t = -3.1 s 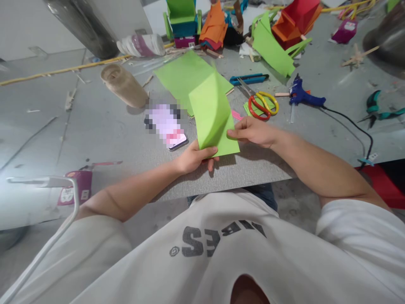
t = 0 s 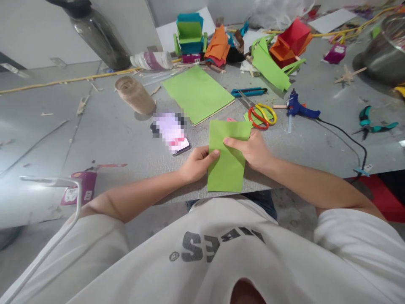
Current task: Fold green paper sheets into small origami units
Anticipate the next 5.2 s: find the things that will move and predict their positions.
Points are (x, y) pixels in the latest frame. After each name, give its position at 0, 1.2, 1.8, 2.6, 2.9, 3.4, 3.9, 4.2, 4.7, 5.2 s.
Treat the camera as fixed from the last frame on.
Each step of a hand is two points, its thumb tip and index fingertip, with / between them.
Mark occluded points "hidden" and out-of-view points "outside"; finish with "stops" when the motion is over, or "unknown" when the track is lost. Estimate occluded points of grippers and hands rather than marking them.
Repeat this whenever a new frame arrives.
light green folded paper sheet: (227, 156) (220, 166) (220, 167) (218, 154) (217, 149) (214, 152) (215, 153) (220, 160) (224, 161) (223, 159)
left hand: (229, 152)/(221, 162) (220, 144)/(215, 153) (223, 147)/(216, 153) (199, 130)/(209, 137) (200, 132)/(196, 118) (212, 144)/(204, 132) (209, 142)/(201, 134) (210, 148)/(200, 128) (225, 172)/(226, 151) (226, 184)/(226, 150)
right hand: (216, 141)/(223, 136) (213, 141)/(226, 153) (213, 141)/(230, 153) unknown

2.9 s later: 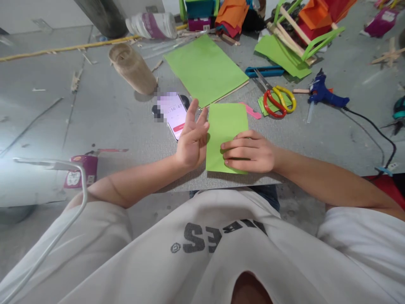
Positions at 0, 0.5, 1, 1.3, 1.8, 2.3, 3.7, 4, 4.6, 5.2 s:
light green folded paper sheet: (227, 139) (223, 141) (223, 142) (228, 150) (231, 151) (231, 149) (231, 151) (231, 151) (232, 151) (227, 149)
left hand: (209, 118)/(204, 101) (222, 132)/(212, 118) (218, 130)/(209, 120) (218, 136)/(207, 113) (231, 163)/(234, 141) (233, 175)/(234, 139) (235, 178)/(234, 151) (226, 188)/(238, 157) (231, 178)/(243, 166) (231, 168)/(237, 149)
right hand: (222, 163)/(226, 168) (236, 189)/(221, 161) (226, 124)/(241, 130) (227, 131)/(237, 124) (233, 132)/(231, 126) (244, 167)/(234, 134) (243, 164)/(234, 154) (238, 164)/(233, 154) (243, 161)/(239, 145) (248, 182)/(241, 168)

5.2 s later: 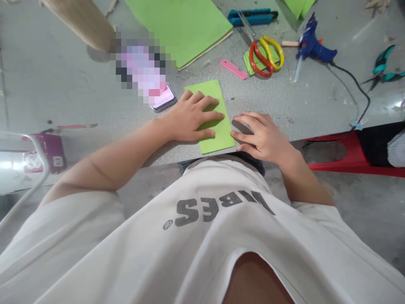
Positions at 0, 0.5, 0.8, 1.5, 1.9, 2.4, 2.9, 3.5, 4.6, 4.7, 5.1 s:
light green folded paper sheet: (212, 117) (209, 119) (209, 115) (211, 125) (211, 129) (210, 125) (211, 121) (211, 122) (212, 111) (209, 94) (196, 85)
left hand: (217, 136)/(223, 118) (219, 139)/(228, 123) (219, 143)/(234, 131) (215, 120)/(221, 96) (206, 167)/(211, 155) (202, 148)/(200, 152) (199, 135)/(198, 124) (201, 134)/(203, 125) (209, 117)/(188, 73) (203, 97)/(195, 81) (202, 98)/(194, 97)
right hand: (234, 148)/(227, 137) (231, 163)/(224, 149) (230, 160)/(223, 149) (231, 151)/(222, 149) (234, 153)/(227, 156) (232, 148)/(222, 147) (227, 133)/(226, 143) (227, 133)/(228, 141) (242, 130)/(231, 132) (243, 105)/(229, 101) (215, 73)/(213, 42)

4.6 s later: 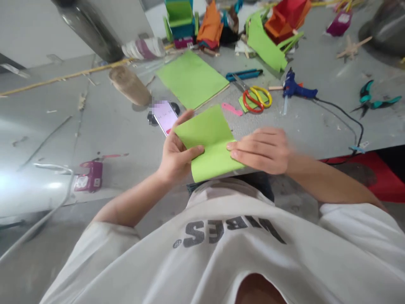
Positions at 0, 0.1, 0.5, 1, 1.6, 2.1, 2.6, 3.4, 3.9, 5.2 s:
light green folded paper sheet: (209, 144) (206, 133) (199, 127) (203, 145) (201, 148) (201, 149) (205, 149) (203, 137) (202, 138) (202, 145)
left hand: (207, 148)/(194, 119) (201, 136)/(198, 124) (202, 134)/(198, 133) (205, 156)/(212, 147) (212, 154)/(215, 153) (207, 159)/(217, 147) (215, 154)/(216, 154) (198, 142)/(194, 138) (197, 145)/(194, 140) (194, 150)/(185, 148)
right hand: (234, 157)/(226, 159) (232, 139)/(221, 137) (210, 120)/(208, 103) (209, 145)/(212, 144) (209, 149)/(207, 147) (214, 141)/(211, 148) (211, 145)/(214, 147) (211, 139)/(216, 140) (211, 139)/(212, 142) (205, 150)/(206, 147)

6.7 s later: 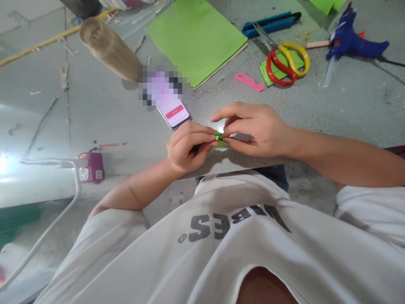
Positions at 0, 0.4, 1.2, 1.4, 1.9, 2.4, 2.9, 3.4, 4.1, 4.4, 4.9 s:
left hand: (218, 143)/(213, 138) (221, 147)/(218, 141) (211, 137)/(214, 137) (201, 137)/(197, 135) (198, 143)/(189, 137) (204, 146)/(192, 140) (199, 148)/(187, 139) (218, 150)/(217, 141) (220, 149)/(212, 139) (222, 151)/(223, 139) (223, 147)/(223, 138)
right hand: (223, 139)/(222, 142) (228, 143)/(226, 145) (229, 137)/(221, 137) (229, 140)/(225, 132) (221, 141)/(218, 141) (224, 139)/(223, 138) (223, 137)/(217, 135) (226, 129)/(225, 127) (240, 142)/(228, 149) (237, 146)/(225, 146) (228, 140)/(222, 138)

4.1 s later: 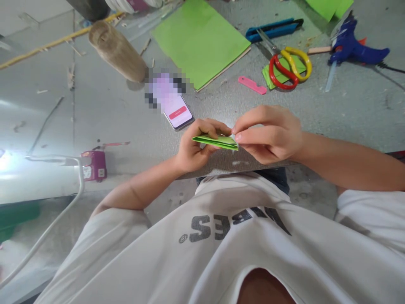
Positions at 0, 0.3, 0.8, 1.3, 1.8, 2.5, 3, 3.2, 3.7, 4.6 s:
light green folded paper sheet: (216, 142) (219, 144) (222, 140) (226, 143) (224, 144) (221, 151) (221, 149) (221, 150) (222, 149) (219, 146)
left hand: (223, 150)/(214, 140) (224, 152)/(225, 140) (226, 148)/(226, 139) (218, 148)/(230, 136) (216, 148)/(231, 132) (213, 153)/(230, 140) (216, 153)/(228, 144) (214, 151)/(229, 142) (216, 155)/(230, 144) (208, 144)/(221, 137)
right hand: (243, 144)/(231, 150) (239, 148)/(227, 148) (230, 141)/(225, 139) (234, 130)/(238, 137) (228, 136)/(231, 137) (224, 147)/(224, 146) (222, 148)/(222, 146) (224, 145)/(221, 145) (223, 149)/(221, 147) (229, 135)/(229, 139)

